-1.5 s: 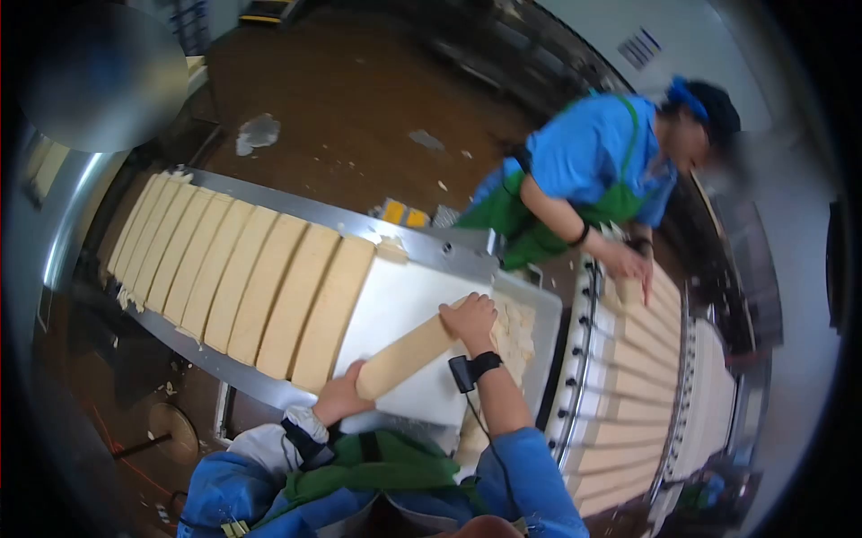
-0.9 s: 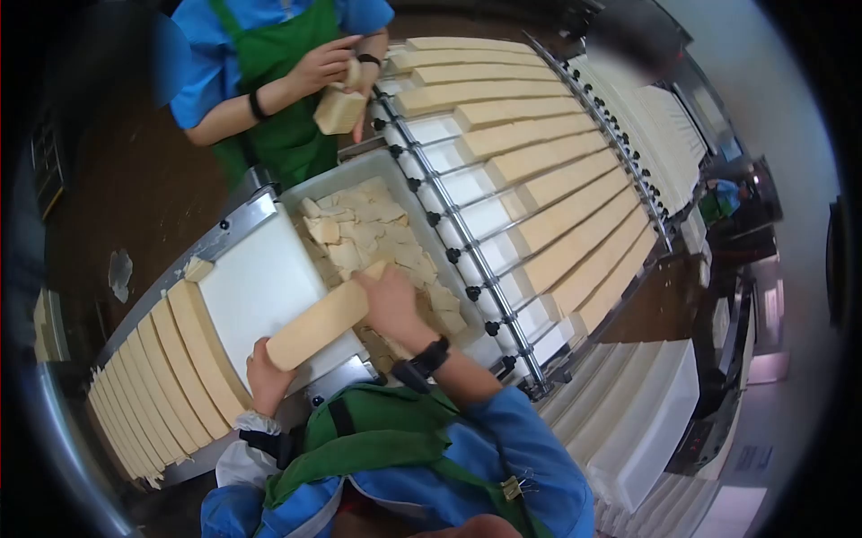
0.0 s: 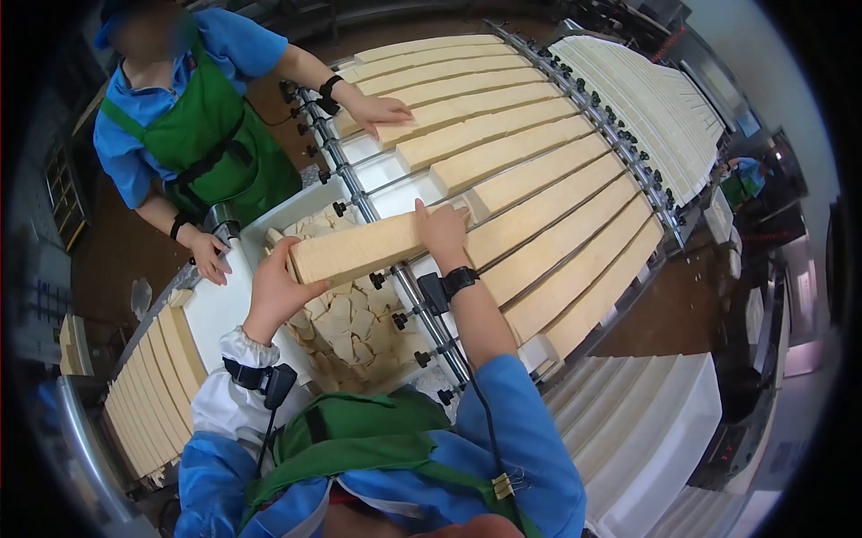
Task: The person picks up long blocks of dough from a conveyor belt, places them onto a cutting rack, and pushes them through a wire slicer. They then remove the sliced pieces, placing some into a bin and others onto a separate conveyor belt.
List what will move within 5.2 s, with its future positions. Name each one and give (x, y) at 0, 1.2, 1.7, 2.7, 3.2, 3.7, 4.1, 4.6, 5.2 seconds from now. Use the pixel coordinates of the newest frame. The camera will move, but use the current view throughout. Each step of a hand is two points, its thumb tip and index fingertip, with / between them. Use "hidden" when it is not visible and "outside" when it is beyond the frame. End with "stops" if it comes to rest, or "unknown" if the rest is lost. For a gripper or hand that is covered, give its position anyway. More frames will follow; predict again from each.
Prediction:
long dough block: (373, 245) (379, 240) (438, 211) (438, 211) hidden hidden hidden hidden hidden
long dough block: (170, 378) (170, 378) (170, 378) (170, 378) (194, 365) (190, 373) (182, 373) (211, 371) (353, 388)
thin dough end slice: hidden (335, 261) (284, 277) hidden hidden hidden hidden hidden hidden
left hand: (325, 285)/(298, 240) (330, 267)/(320, 241) (296, 280)/(271, 254) (245, 395)/(223, 383) (228, 420)/(208, 416) (218, 428)/(210, 410) (215, 422)/(207, 402) (227, 411)/(209, 388) (319, 412)/(307, 366)
right hand: (415, 204)/(452, 211) (347, 258)/(387, 209) (393, 199)/(428, 160) (406, 242)/(435, 200) (184, 367)/(169, 351) (172, 342)/(165, 318) (167, 335)/(165, 312) (245, 354)/(239, 305) (429, 371)/(431, 334)

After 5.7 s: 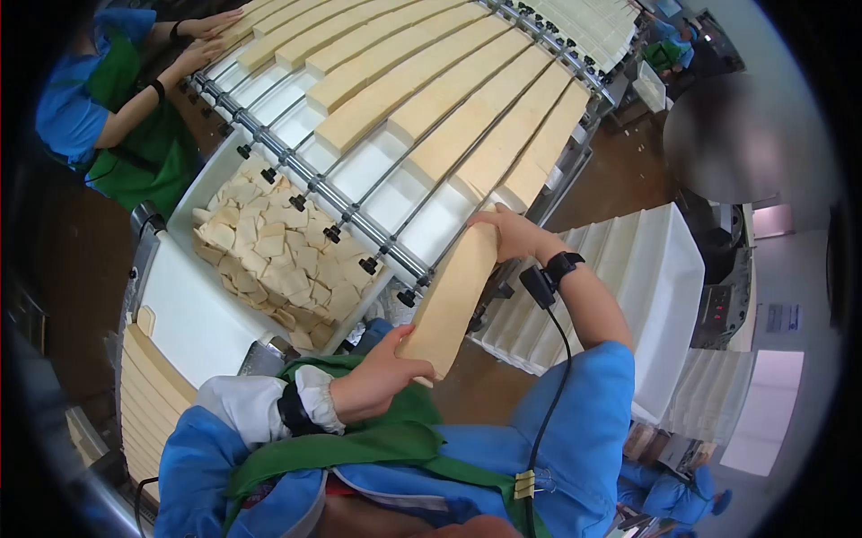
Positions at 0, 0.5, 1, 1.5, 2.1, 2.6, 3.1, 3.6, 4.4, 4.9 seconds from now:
long dough block: (454, 297) (482, 259) (473, 268) (507, 220) (507, 220) hidden hidden hidden hidden hidden
long dough block: (160, 411) (160, 411) (160, 411) (160, 411) (160, 411) (160, 411) (173, 371) (166, 367) (217, 335) (315, 197)
thin dough end slice: hidden (429, 323) (427, 328) (405, 285) hidden hidden hidden hidden hidden hidden
left hand: (435, 371)/(421, 333) (437, 322)/(415, 290) (429, 327)/(416, 295) (393, 294)/(387, 249) (243, 314)/(231, 290) (215, 392)/(208, 392) (211, 408)/(197, 403) (206, 406)/(194, 397) (216, 376)/(195, 360) (284, 265)/(252, 231)
right hand: (496, 258)/(469, 228) (477, 287)/(484, 274) (444, 314)/(462, 260) (446, 235)/(463, 175) (442, 214)/(487, 172) (192, 305)/(168, 291) (141, 354)/(127, 336) (139, 351)/(130, 327) (234, 303)/(218, 284) (378, 166)/(351, 132)

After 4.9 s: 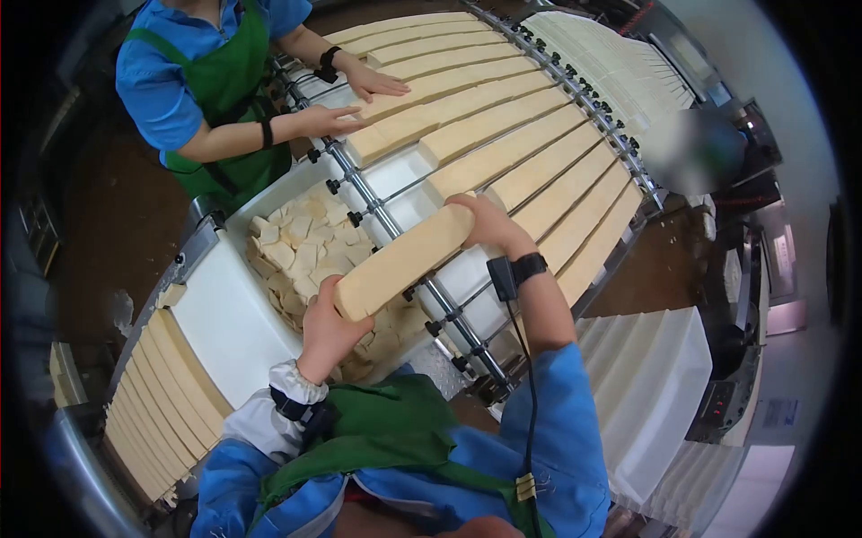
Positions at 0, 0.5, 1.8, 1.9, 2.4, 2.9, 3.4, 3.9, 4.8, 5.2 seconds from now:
long dough block: (405, 261) (447, 233) (477, 217) (477, 217) (477, 217) (477, 217) hidden hidden hidden hidden
long dough block: (186, 370) (186, 370) (186, 370) (186, 370) (186, 370) (215, 348) (220, 350) (224, 345) (311, 255) (370, 181)
left hand: (367, 319)/(341, 278) (406, 273)/(374, 243) (296, 321)/(282, 303) (299, 322)/(286, 304) (277, 348)/(267, 331) (257, 416)/(232, 406) (236, 422)/(223, 399) (241, 409)/(231, 391) (279, 311)/(250, 286) (335, 211)/(300, 173)
right hand: (464, 244)/(446, 205) (459, 251)/(467, 226) (484, 269)/(510, 223) (482, 269)/(510, 223) (473, 260)/(514, 226) (221, 330)/(203, 305) (180, 331)/(168, 307) (182, 316)/(177, 287) (354, 233)/(337, 194) (408, 157)/(418, 135)

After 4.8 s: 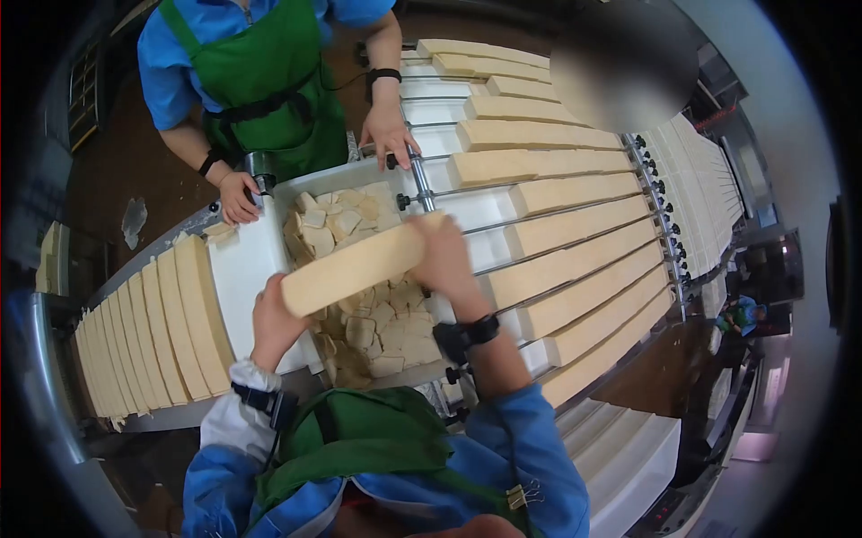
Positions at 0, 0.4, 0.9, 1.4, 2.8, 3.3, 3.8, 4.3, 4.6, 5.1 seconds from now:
long dough block: (361, 266) (444, 211) (463, 205) (525, 185) (525, 185) hidden hidden hidden hidden hidden
long dough block: (176, 324) (176, 324) (176, 324) (176, 324) (209, 310) (224, 313) (225, 318) (252, 308) (279, 330) (477, 400)
thin dough end slice: hidden hidden (386, 213) (419, 241) hidden hidden hidden hidden hidden hidden
short chunk of sliced dough: hidden hidden (428, 209) (459, 231) hidden hidden hidden hidden hidden hidden
left hand: (310, 310)/(288, 275) (407, 238)/(384, 184) (392, 215)/(375, 194) (416, 244)/(413, 225) (246, 372)/(220, 359) (236, 392)/(212, 367) (227, 387)/(221, 361) (240, 374)/(217, 343) (253, 366)/(236, 337) (426, 450)/(430, 403)
right hand: (413, 263)/(411, 219) (484, 200)/(499, 180) (442, 216)/(465, 209) (473, 231)/(492, 215) (343, 330)/(336, 310) (177, 283)/(172, 253) (182, 271)/(183, 245) (247, 288)/(265, 238) (322, 320)/(310, 291) (531, 392)/(536, 357)

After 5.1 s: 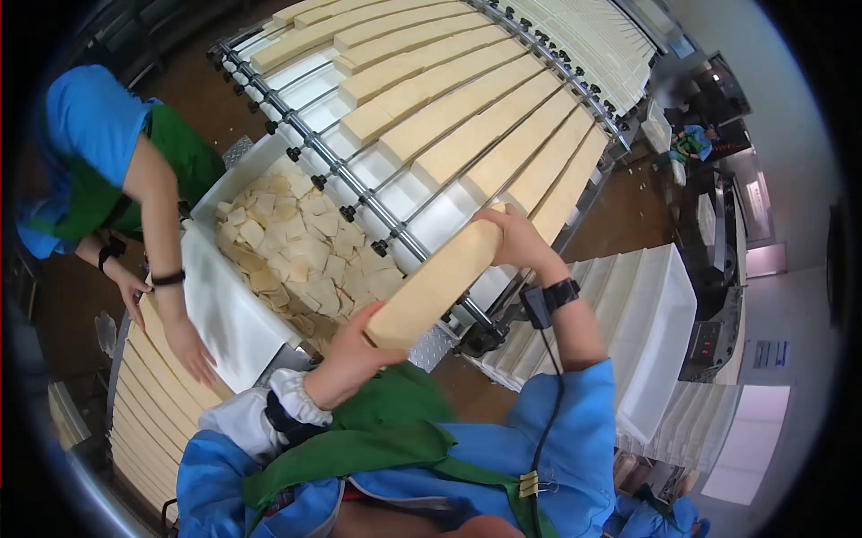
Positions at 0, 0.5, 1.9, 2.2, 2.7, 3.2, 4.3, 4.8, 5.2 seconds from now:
long dough block: (435, 284) (488, 251) (504, 223) (504, 223) (504, 223) hidden hidden hidden hidden
long dough block: (172, 380) (172, 380) (172, 380) (172, 380) (172, 380) (194, 353) (231, 328) (371, 266) (428, 239)
thin dough end slice: hidden (445, 306) (358, 283) hidden hidden hidden hidden hidden hidden
left hand: (406, 353)/(390, 307) (461, 318)/(437, 274) (342, 284)/(328, 253) (298, 295)/(278, 267) (245, 391)/(224, 381) (231, 410)/(212, 399) (243, 375)/(212, 358) (338, 332)/(310, 288) (399, 298)/(368, 254)
right hand: (490, 258)/(475, 221) (514, 233)/(505, 208) (504, 284)/(528, 241) (497, 272)/(536, 238) (275, 296)/(257, 262) (155, 336)/(140, 311) (256, 296)/(228, 268) (438, 234)/(421, 193) (464, 211)/(461, 176)

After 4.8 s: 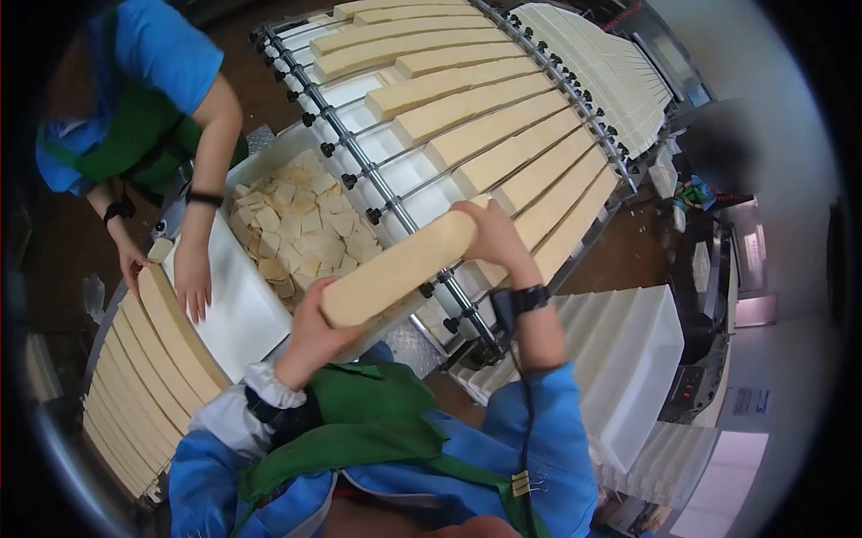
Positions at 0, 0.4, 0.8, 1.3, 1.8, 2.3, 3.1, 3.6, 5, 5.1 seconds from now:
long dough block: (401, 268) (457, 250) (478, 245) (480, 239) (538, 201) (538, 201) hidden hidden hidden hidden
long dough block: (162, 354) (162, 354) (162, 354) (162, 354) (162, 354) (162, 354) (198, 327) (198, 324) (365, 193) (368, 186)
thin dough end slice: hidden hidden (411, 272) (405, 271) (340, 255) hidden hidden hidden hidden hidden
left hand: (356, 328)/(334, 281) (423, 302)/(398, 256) (430, 277)/(399, 249) (409, 279)/(399, 242) (332, 268)/(303, 232) (262, 304)/(234, 281) (228, 396)/(207, 383) (217, 392)/(204, 375) (331, 230)/(307, 189) (345, 211)/(318, 168)
right hand: (462, 248)/(452, 207) (484, 231)/(486, 197) (461, 256)/(474, 246) (427, 273)/(455, 223) (442, 204)/(466, 164) (441, 199)/(475, 167) (151, 310)/(139, 282) (146, 304)/(140, 277) (420, 183)/(405, 145) (427, 179)/(413, 147)

